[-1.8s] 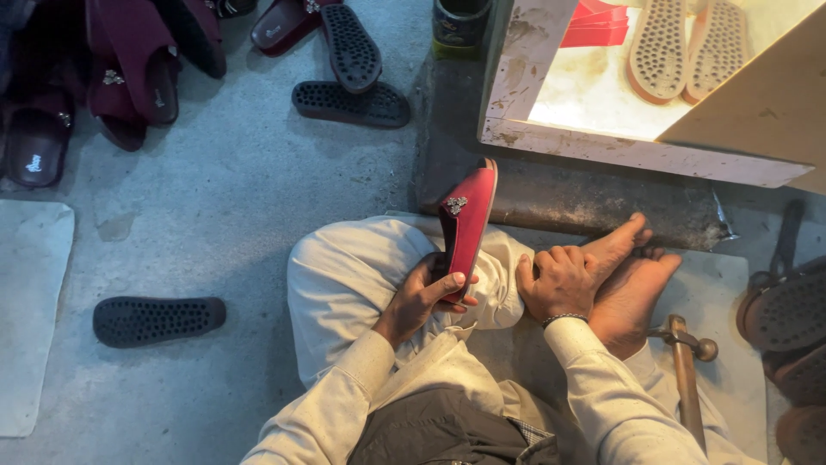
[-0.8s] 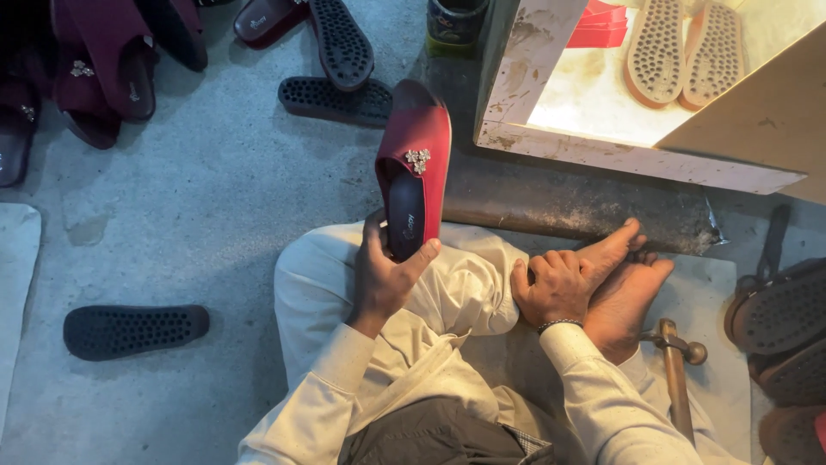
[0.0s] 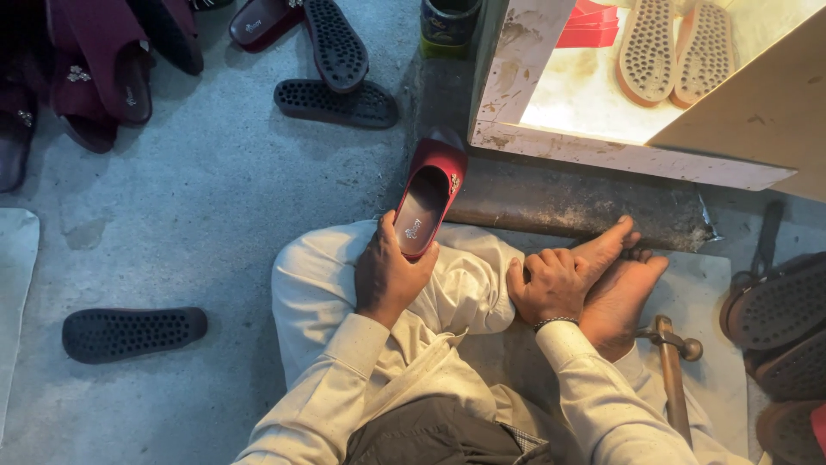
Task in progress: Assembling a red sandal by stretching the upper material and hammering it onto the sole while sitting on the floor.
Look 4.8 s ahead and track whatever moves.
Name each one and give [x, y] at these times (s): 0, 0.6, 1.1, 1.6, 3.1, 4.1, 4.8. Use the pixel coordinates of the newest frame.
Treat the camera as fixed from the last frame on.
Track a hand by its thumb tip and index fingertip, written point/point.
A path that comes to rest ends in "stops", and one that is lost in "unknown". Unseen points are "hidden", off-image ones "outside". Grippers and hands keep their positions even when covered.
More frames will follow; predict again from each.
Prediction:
finished red sandal: [430, 194] [382, 123] [388, 7] hidden hidden hidden hidden
red sandal upper with flower ornament: [590, 17] [590, 17] [590, 17] [590, 17] [578, 26] [562, 45] [652, 35]
left hand: [435, 249]/[394, 216] [394, 167]/[355, 159] [403, 56]/[362, 44] [589, 200]/[595, 187] [516, 270]/[498, 273] [513, 274]/[497, 276] [512, 276]/[499, 276]
right hand: [514, 261]/[527, 271] [512, 262]/[526, 274] [514, 257]/[525, 272] [638, 232]/[611, 220] [530, 64]/[530, 75] [533, 71]/[533, 74] [655, 115]/[645, 113]

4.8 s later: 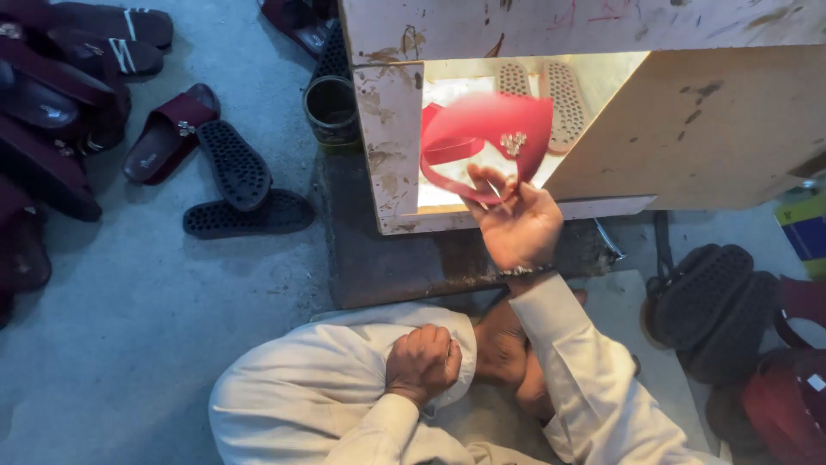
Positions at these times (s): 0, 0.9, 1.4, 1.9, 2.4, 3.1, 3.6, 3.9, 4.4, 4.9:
red sandal upper with flower ornament: [487, 142] [488, 312] [498, 302] [499, 296] [499, 291] [579, 316] [738, 376] [772, 385] [742, 361] [698, 345]
brown sole with black perforated tread: [564, 106] [564, 106] [564, 106] [566, 120] [569, 114] [532, 360] [604, 373] [590, 375] [582, 367] [601, 376]
left hand: [451, 341]/[439, 345] [447, 307]/[446, 304] [498, 245]/[495, 227] [578, 127]/[553, 103] [564, 115]/[561, 124] [531, 426]/[523, 371] [590, 374]/[609, 354] [567, 379]/[592, 364] [560, 375]/[580, 351] [573, 350]/[598, 304]
right hand: [520, 188]/[511, 189] [529, 326]/[525, 304] [526, 287]/[536, 278] [528, 300]/[519, 295] [521, 299]/[543, 292] [585, 306]/[582, 300] [765, 376]/[753, 365] [794, 383]/[770, 372] [782, 351]/[746, 346] [727, 315]/[708, 317]

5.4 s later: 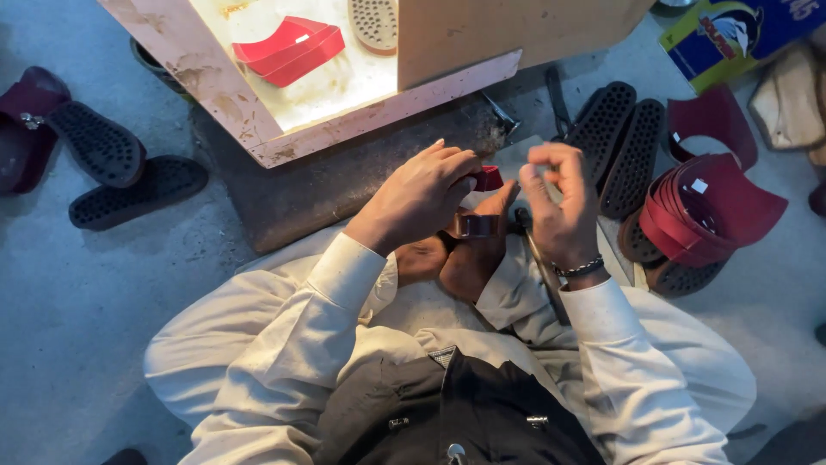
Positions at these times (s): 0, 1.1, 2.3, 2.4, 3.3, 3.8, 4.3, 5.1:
red sandal upper with flower ornament: [483, 178] [467, 225] [475, 238] [480, 254] [448, 325] [457, 312] [446, 304] [440, 293]
brown sole with black perforated tread: [475, 225] [473, 241] [463, 270] [463, 276] [456, 323] [455, 330] [455, 325] [456, 315]
left hand: [474, 184]/[475, 178] [480, 247]/[480, 209] [484, 270]/[479, 235] [487, 288]/[482, 253] [460, 375]/[445, 315] [464, 376]/[451, 322] [457, 356]/[441, 327] [451, 313]/[442, 305]
right hand: [522, 165]/[533, 161] [484, 220]/[481, 211] [501, 232]/[508, 220] [535, 234]/[529, 246] [435, 336]/[436, 313] [455, 304]/[466, 312] [444, 314]/[460, 320] [442, 294]/[454, 292]

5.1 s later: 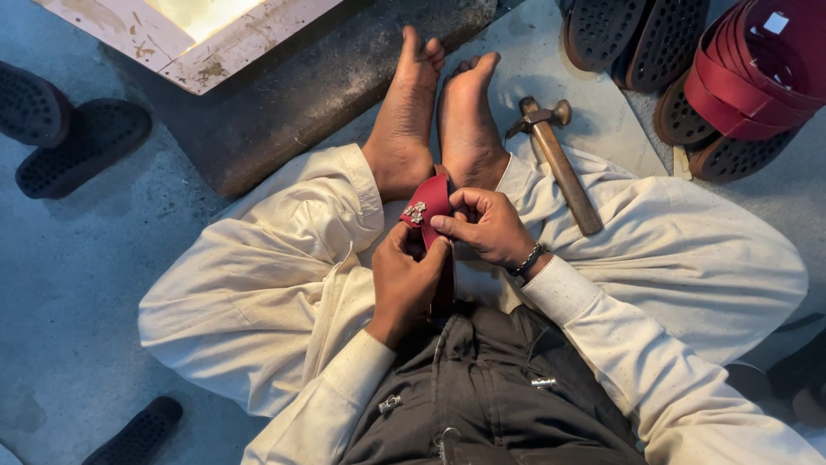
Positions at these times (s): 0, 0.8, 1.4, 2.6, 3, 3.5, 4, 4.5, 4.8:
red sandal upper with flower ornament: [430, 220] [435, 221] [430, 228] [433, 227] [426, 231] [424, 224] [425, 229] [438, 238] [436, 235]
brown sole with black perforated tread: [441, 245] [450, 225] [435, 218] [434, 212] [434, 214] [434, 220] [416, 223] [423, 233] [423, 233]
left hand: [442, 241]/[432, 233] [451, 241]/[438, 243] [428, 188]/[422, 191] [431, 180]/[422, 185] [432, 180]/[424, 194] [400, 167]/[408, 172] [414, 284]/[390, 242] [442, 312]/[400, 237] [441, 308]/[414, 235]
right hand: [433, 219]/[447, 215] [444, 221]/[457, 169] [434, 228]/[441, 183] [435, 227]/[441, 185] [435, 194]/[438, 187] [417, 251]/[446, 191] [441, 242]/[454, 242] [440, 257]/[450, 261] [435, 256]/[442, 262]

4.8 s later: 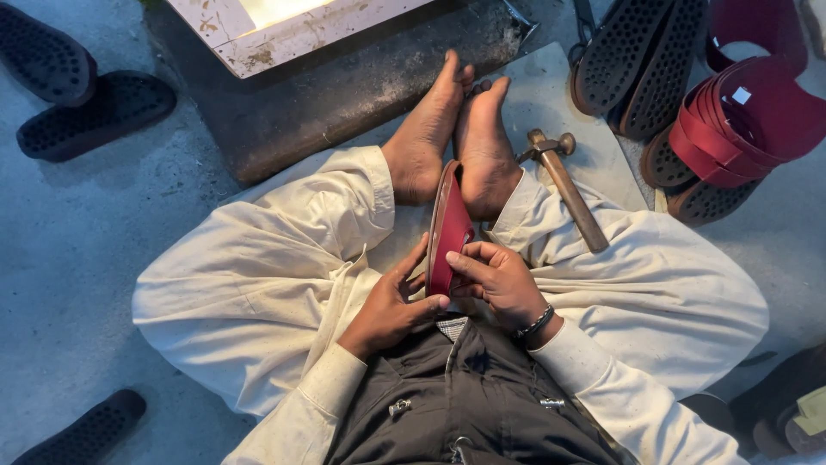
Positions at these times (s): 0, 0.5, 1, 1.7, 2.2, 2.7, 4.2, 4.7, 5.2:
red sandal upper with flower ornament: [452, 235] [446, 234] [456, 235] [451, 241] [439, 251] [443, 248] [395, 275] [384, 319] [696, 166]
brown sole with black perforated tread: [439, 232] [435, 232] [439, 232] [436, 229] [430, 233] [431, 223] [411, 249] [366, 236] [232, 173]
left hand: [452, 303]/[430, 234] [449, 302]/[429, 244] [456, 294]/[436, 239] [436, 270]/[426, 247] [425, 270]/[420, 226] [427, 260]/[428, 220] [418, 195]/[435, 189] [314, 190]/[319, 181] [161, 174]/[159, 173]
right hand: [448, 255]/[452, 263] [449, 258]/[452, 269] [455, 242]/[463, 251] [457, 237]/[482, 240] [455, 205]/[454, 193] [454, 198]/[469, 190] [397, 257]/[405, 249] [396, 331]/[409, 345] [747, 164]/[744, 145]

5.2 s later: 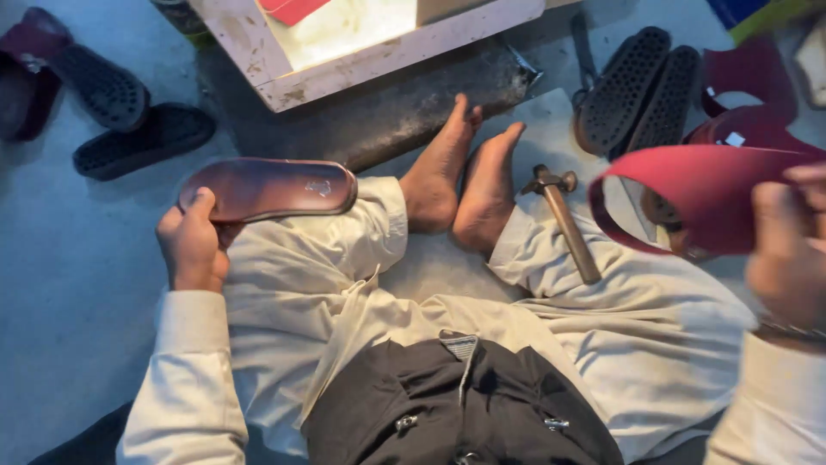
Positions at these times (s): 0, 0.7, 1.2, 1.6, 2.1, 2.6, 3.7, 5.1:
red sandal upper with flower ornament: [703, 198] [591, 187] stops
brown sole with black perforated tread: [268, 189] [376, 214] [378, 126] [362, 197] [358, 191] [364, 191] [515, 163] [499, 169]
red sandal upper with flower ornament: [292, 10] [292, 10] [292, 10] [292, 10] [292, 10] [303, 5] [651, 135] [491, 160]
left hand: [207, 186]/[204, 186] [314, 191]/[316, 193] [374, 119]/[368, 122] [364, 199]/[354, 182] [361, 193]/[353, 175] [366, 193]/[341, 171] [502, 183]/[513, 148] [505, 175]/[511, 137]
right hand: [751, 194]/[747, 177] [432, 265]/[426, 188] [398, 178]/[410, 122] outside outside [325, 40]/[301, 40] [720, 175]/[714, 167] [509, 154]/[508, 144]

